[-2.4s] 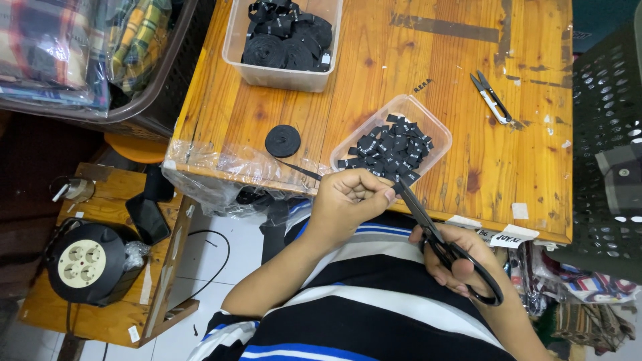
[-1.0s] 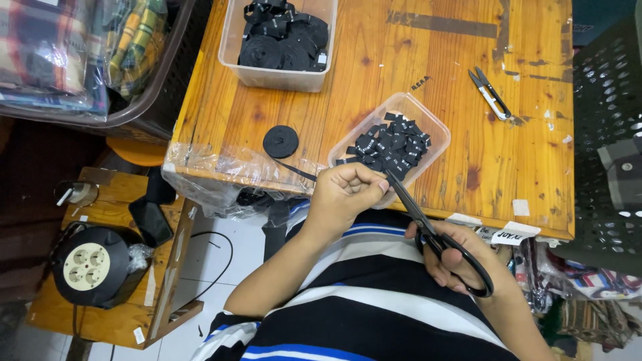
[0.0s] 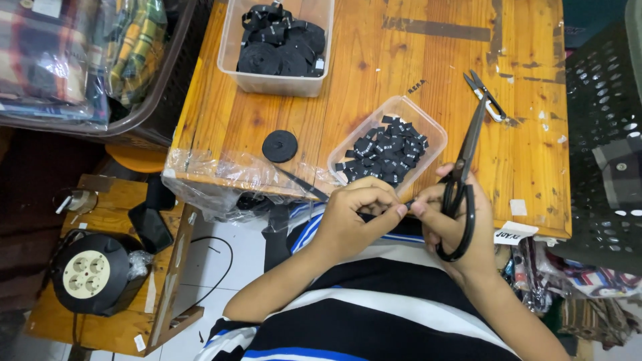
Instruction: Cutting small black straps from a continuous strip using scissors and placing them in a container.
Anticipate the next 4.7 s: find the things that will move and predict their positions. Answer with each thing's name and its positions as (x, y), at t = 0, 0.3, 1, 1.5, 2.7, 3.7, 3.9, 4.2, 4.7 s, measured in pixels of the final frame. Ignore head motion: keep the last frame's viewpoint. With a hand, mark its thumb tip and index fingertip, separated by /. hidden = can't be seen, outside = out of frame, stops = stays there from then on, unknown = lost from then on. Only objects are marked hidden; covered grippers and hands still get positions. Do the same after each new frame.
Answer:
large black scissors: (460, 175) (475, 167) (450, 179) (466, 172) (425, 246) (424, 249) (424, 248) (423, 246) (421, 240)
left hand: (402, 208)/(404, 208) (402, 215)/(402, 206) (404, 209)/(410, 214) (400, 218)/(401, 212) (384, 195)/(387, 194) stops
right hand: (411, 205)/(437, 171) (426, 200)/(451, 165) (412, 211)/(428, 175) (423, 198)/(445, 165) (468, 276)/(405, 265) (459, 269)/(405, 266) (460, 268)/(405, 266) (449, 263)/(405, 267) (446, 257)/(405, 262)

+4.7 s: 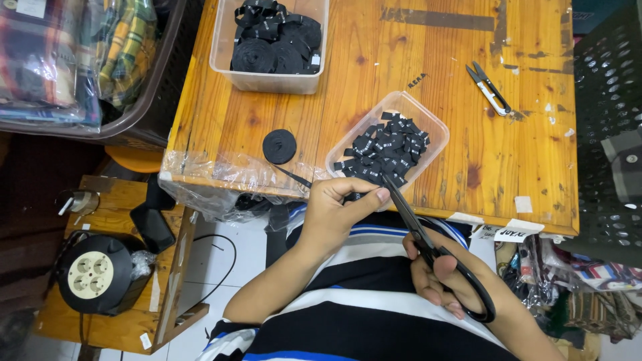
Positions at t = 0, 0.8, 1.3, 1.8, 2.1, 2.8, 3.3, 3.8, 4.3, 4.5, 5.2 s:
large black scissors: (423, 241) (477, 190) (467, 188) (486, 187) (462, 247) (432, 249) (433, 243) (431, 242) (432, 241) (428, 237) (424, 230)
left hand: (387, 194)/(390, 194) (401, 206)/(407, 213) (410, 225)/(417, 191) (403, 215)/(408, 207) (379, 190)/(383, 186) (378, 189)/(383, 189) (394, 198)/(398, 202) (395, 199)/(397, 207) (395, 198)/(399, 205) (394, 197)/(398, 203) (387, 189)/(393, 194)
right hand: (449, 260)/(407, 262) (439, 215)/(448, 196) (420, 212)/(442, 191) (438, 208)/(459, 185) (479, 298)/(425, 235) (462, 280)/(398, 251) (473, 270)/(403, 253) (469, 271)/(406, 254) (462, 266)/(407, 257) (461, 261)/(407, 255) (446, 245)/(407, 251)

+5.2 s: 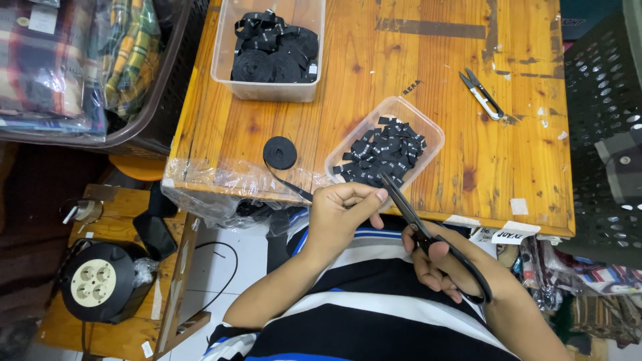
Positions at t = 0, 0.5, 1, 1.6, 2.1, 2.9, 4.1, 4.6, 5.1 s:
large black scissors: (421, 233) (422, 236) (421, 237) (467, 178) (479, 171) (444, 243) (430, 231) (428, 230) (454, 196)
left hand: (384, 193)/(390, 198) (383, 193)/(389, 198) (382, 194)/(388, 198) (390, 203)/(395, 207) (398, 208)/(403, 204) (381, 194)/(390, 193) (381, 193)/(386, 193) (382, 192)/(387, 193) (388, 200)/(392, 199)
right hand: (442, 247)/(406, 254) (437, 247)/(405, 258) (433, 245)/(405, 257) (412, 212)/(438, 181) (423, 193)/(454, 169) (468, 274)/(413, 218) (435, 249)/(402, 229) (432, 249)/(402, 232) (435, 227)/(428, 173)

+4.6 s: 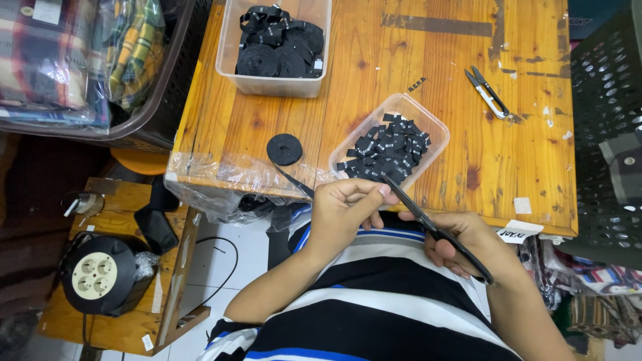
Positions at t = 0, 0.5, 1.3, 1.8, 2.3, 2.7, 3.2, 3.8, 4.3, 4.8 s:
large black scissors: (432, 228) (460, 193) (466, 161) (450, 240) (434, 221) (423, 217) (425, 213) (431, 217) stops
left hand: (387, 189)/(392, 190) (394, 197)/(397, 196) (393, 203)/(398, 199) (371, 192)/(374, 187) (368, 185)/(371, 185) (376, 191)/(378, 184) (381, 188)/(383, 181) (391, 189)/(393, 183) stops
right hand: (437, 246)/(406, 229) (441, 224)/(434, 171) (426, 185)/(446, 157) (462, 290)/(417, 233) (454, 253)/(401, 207) (442, 244)/(393, 205) (437, 232)/(395, 202) (437, 238)/(404, 208) (432, 236)/(402, 209) (437, 237)/(406, 214)

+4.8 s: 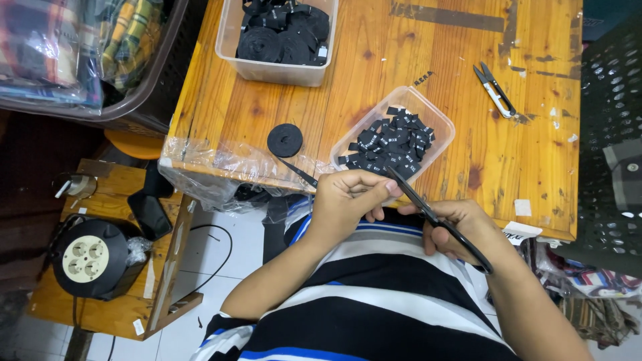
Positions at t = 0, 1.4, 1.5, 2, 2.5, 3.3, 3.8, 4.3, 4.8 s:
large black scissors: (432, 218) (479, 165) (482, 165) (460, 240) (441, 227) (436, 224) (432, 222) (431, 220) (464, 192)
small cut black strap piece: hidden hidden hidden hidden (418, 175) (415, 174) (416, 184) (417, 194) (418, 204)
left hand: (396, 186)/(398, 182) (407, 199)/(406, 193) (408, 201)/(408, 194) (390, 187)/(392, 182) (397, 192)/(399, 184) (397, 192)/(400, 183) (399, 190)/(401, 181) (400, 188)/(401, 180) (393, 184)/(394, 176)
right hand: (436, 237)/(405, 212) (427, 183)/(454, 153) (436, 184)/(460, 154) (448, 266)/(428, 237) (426, 249)/(414, 221) (426, 237)/(412, 215) (419, 234)/(410, 215) (415, 233)/(408, 215) (429, 210)/(442, 172)

